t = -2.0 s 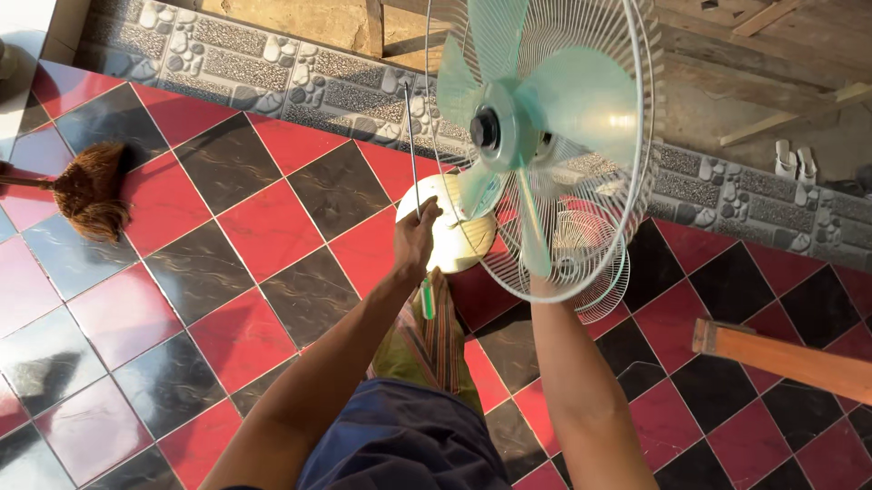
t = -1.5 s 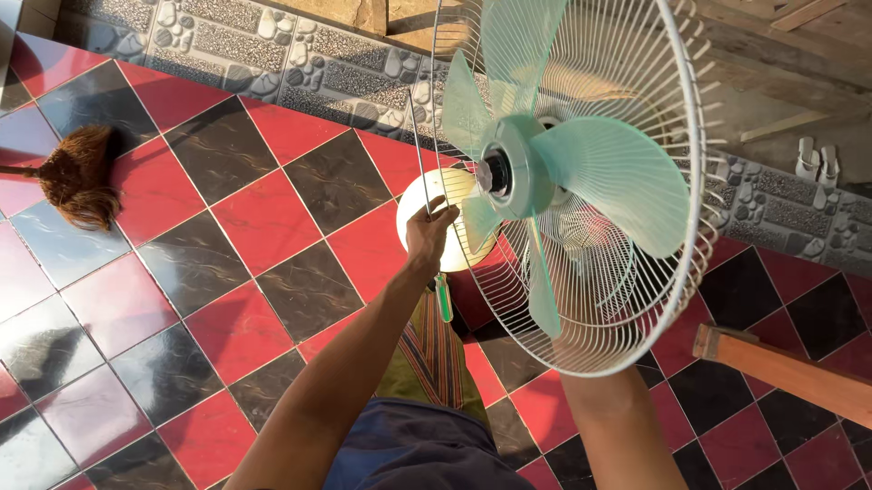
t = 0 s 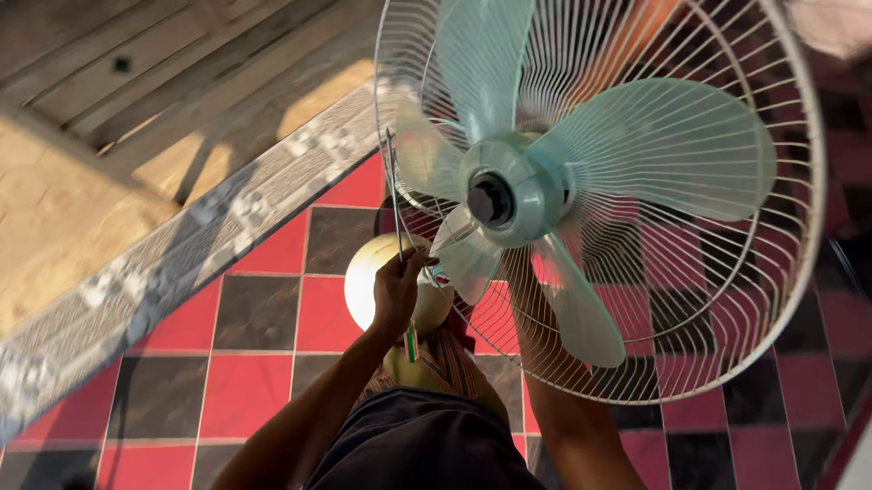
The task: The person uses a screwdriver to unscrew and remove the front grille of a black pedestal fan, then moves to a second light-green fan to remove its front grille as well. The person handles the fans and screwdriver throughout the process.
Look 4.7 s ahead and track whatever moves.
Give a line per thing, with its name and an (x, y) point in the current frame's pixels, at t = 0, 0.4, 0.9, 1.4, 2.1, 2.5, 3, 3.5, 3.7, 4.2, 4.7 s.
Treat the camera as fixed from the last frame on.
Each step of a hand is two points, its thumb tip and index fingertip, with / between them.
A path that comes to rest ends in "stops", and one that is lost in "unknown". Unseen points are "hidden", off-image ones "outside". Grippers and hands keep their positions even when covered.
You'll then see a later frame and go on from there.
light-green pedestal fan: (515, 193) (681, 329) (814, 466) outside outside outside outside outside outside outside outside
green-handled screwdriver: (402, 265) (546, 343) (683, 432) (825, 453) outside outside outside outside outside outside outside
left hand: (420, 253)/(428, 252) (573, 339)/(572, 338) (723, 438)/(712, 439) (869, 478)/(846, 479) outside outside outside outside outside outside outside
right hand: (547, 251)/(537, 240) (696, 379)/(679, 357) outside outside outside outside outside outside outside outside outside

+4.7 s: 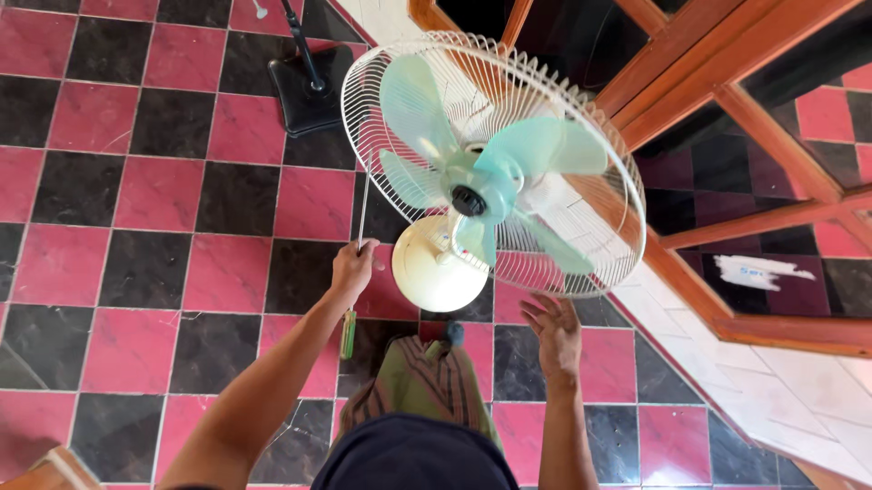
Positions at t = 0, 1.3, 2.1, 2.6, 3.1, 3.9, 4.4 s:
light-green pedestal fan: (477, 193) (482, 185) (479, 196) (485, 143) stops
green-handled screwdriver: (358, 259) (309, 150) (315, 260) (326, 319) (334, 489) outside outside
left hand: (370, 242)/(375, 243) (331, 128)/(323, 111) (323, 231)/(322, 224) (313, 282)/(321, 275) (302, 464)/(318, 447) outside outside
right hand: (543, 305)/(550, 283) (572, 260)/(563, 270) (578, 209)/(574, 216) (532, 264)/(549, 249) outside outside outside

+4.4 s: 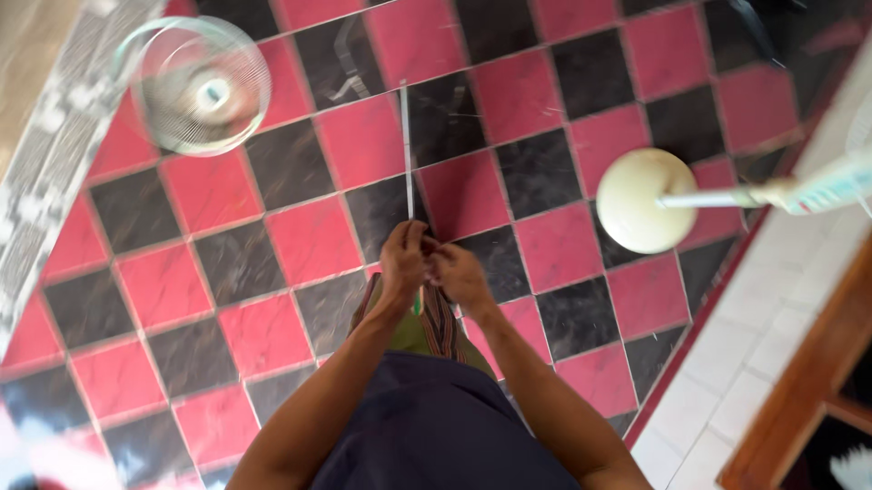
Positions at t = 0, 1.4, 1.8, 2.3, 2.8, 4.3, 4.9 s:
green-handled screwdriver: (410, 218) (178, 139) (200, 166) (224, 154) (223, 151) (181, 145) (170, 143)
light-green plastic rim ring: (170, 24) (170, 24) (170, 24) (232, 79) (236, 74) (106, 51) (55, 35)
left hand: (416, 222)/(426, 226) (179, 135)/(193, 138) (200, 161)/(213, 166) (226, 155)/(233, 156) (225, 150)/(233, 152) (177, 139)/(189, 139) (167, 136)/(181, 134)
right hand: (431, 252)/(422, 250) (201, 131)/(203, 138) (242, 138)/(236, 132) (276, 131)/(275, 130) (275, 129)/(275, 130) (183, 144)/(150, 127) (146, 156)/(129, 138)

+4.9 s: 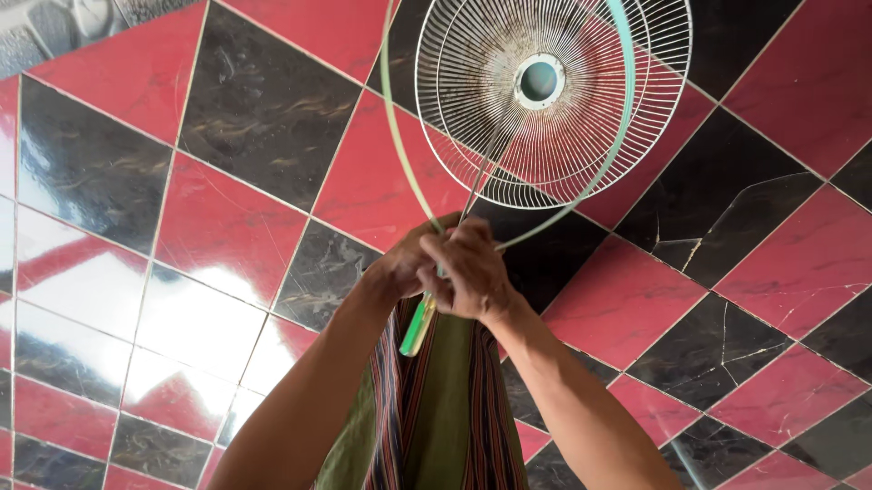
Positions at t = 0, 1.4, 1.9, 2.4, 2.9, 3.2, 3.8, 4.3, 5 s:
green-handled screwdriver: (456, 234) (398, 230) (447, 235) (456, 226) (435, 233) (431, 223) (436, 229) (448, 395) outside
white wire front grille: (542, 82) (542, 82) (542, 82) (542, 82) (542, 82) (540, 114) (594, 124) outside outside
light-green plastic rim ring: (624, 116) (606, 139) (604, 133) (623, 153) (580, 162) (556, 155) (648, 112) outside outside
left hand: (466, 226)/(482, 228) (418, 218)/(404, 195) (462, 245)/(467, 229) (475, 258)/(474, 237) (454, 257)/(449, 237) (452, 246)/(446, 228) (460, 258)/(452, 237) (509, 413)/(506, 362) outside
right hand: (418, 270)/(425, 236) (529, 227)/(524, 213) (514, 229)/(492, 220) (514, 226)/(482, 196) (532, 212)/(522, 220) (518, 195)/(519, 195) (526, 244)/(546, 227) (569, 408)/(594, 373) outside

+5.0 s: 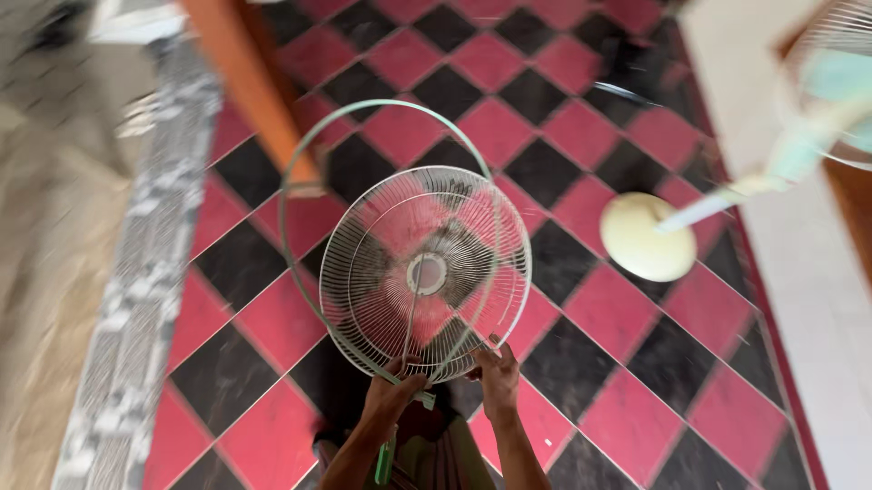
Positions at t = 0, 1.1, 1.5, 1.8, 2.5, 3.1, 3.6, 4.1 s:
light-green pedestal fan: (797, 150) (797, 150) (797, 150) (797, 150) (819, 117) (853, 102) outside outside
green-handled screwdriver: (402, 374) (695, 285) (714, 240) (779, 206) outside outside outside outside
white wire front grille: (426, 274) outside outside outside outside outside outside outside
light-green plastic rim ring: (470, 147) (722, 103) (754, 83) (794, 60) outside outside outside outside
left hand: (420, 375)/(419, 361) (691, 305)/(681, 313) (717, 260)/(704, 266) (786, 227)/(774, 233) outside outside outside outside
right hand: (479, 354)/(485, 346) (769, 311)/(743, 343) outside outside outside outside outside outside

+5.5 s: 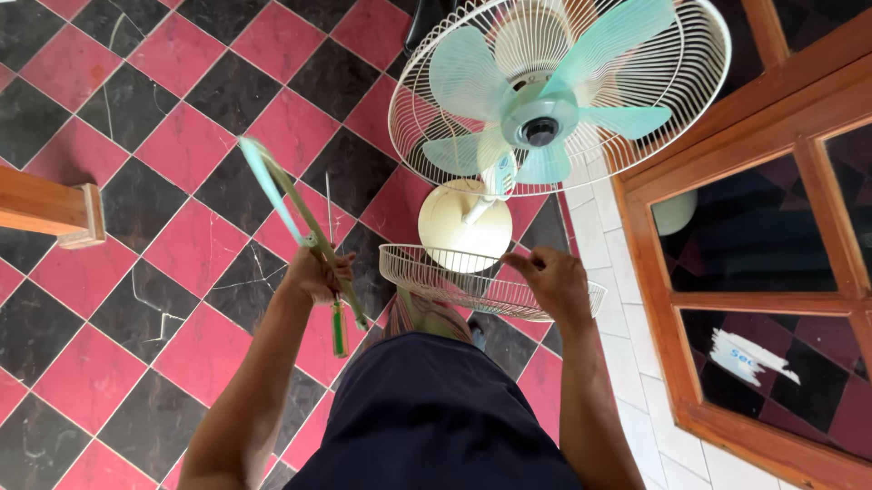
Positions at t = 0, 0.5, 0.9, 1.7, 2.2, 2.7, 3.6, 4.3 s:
green-handled screwdriver: (334, 272) (352, 311) (376, 328) (395, 343) (398, 340) (403, 341) (520, 353) (538, 297)
white wire front grille: (488, 283) (466, 300) (467, 309) (476, 321) (473, 326) stops
light-green plastic rim ring: (289, 211) (309, 244) (369, 264) (389, 283) (381, 285) (384, 285) (405, 282) (433, 278)
left hand: (325, 239)/(350, 255) (354, 286)/(360, 302) (383, 304)/(387, 317) (399, 336)/(400, 343) (400, 333)/(406, 338) (401, 331)/(407, 334) (419, 316)/(426, 318) (470, 308)/(470, 308)
right hand: (505, 258)/(535, 280) (466, 313)/(476, 317) (461, 322)/(469, 332) (426, 340)/(427, 344) (414, 351)/(415, 351) (400, 362)/(402, 356) (507, 366)/(507, 373) (535, 295)/(535, 297)

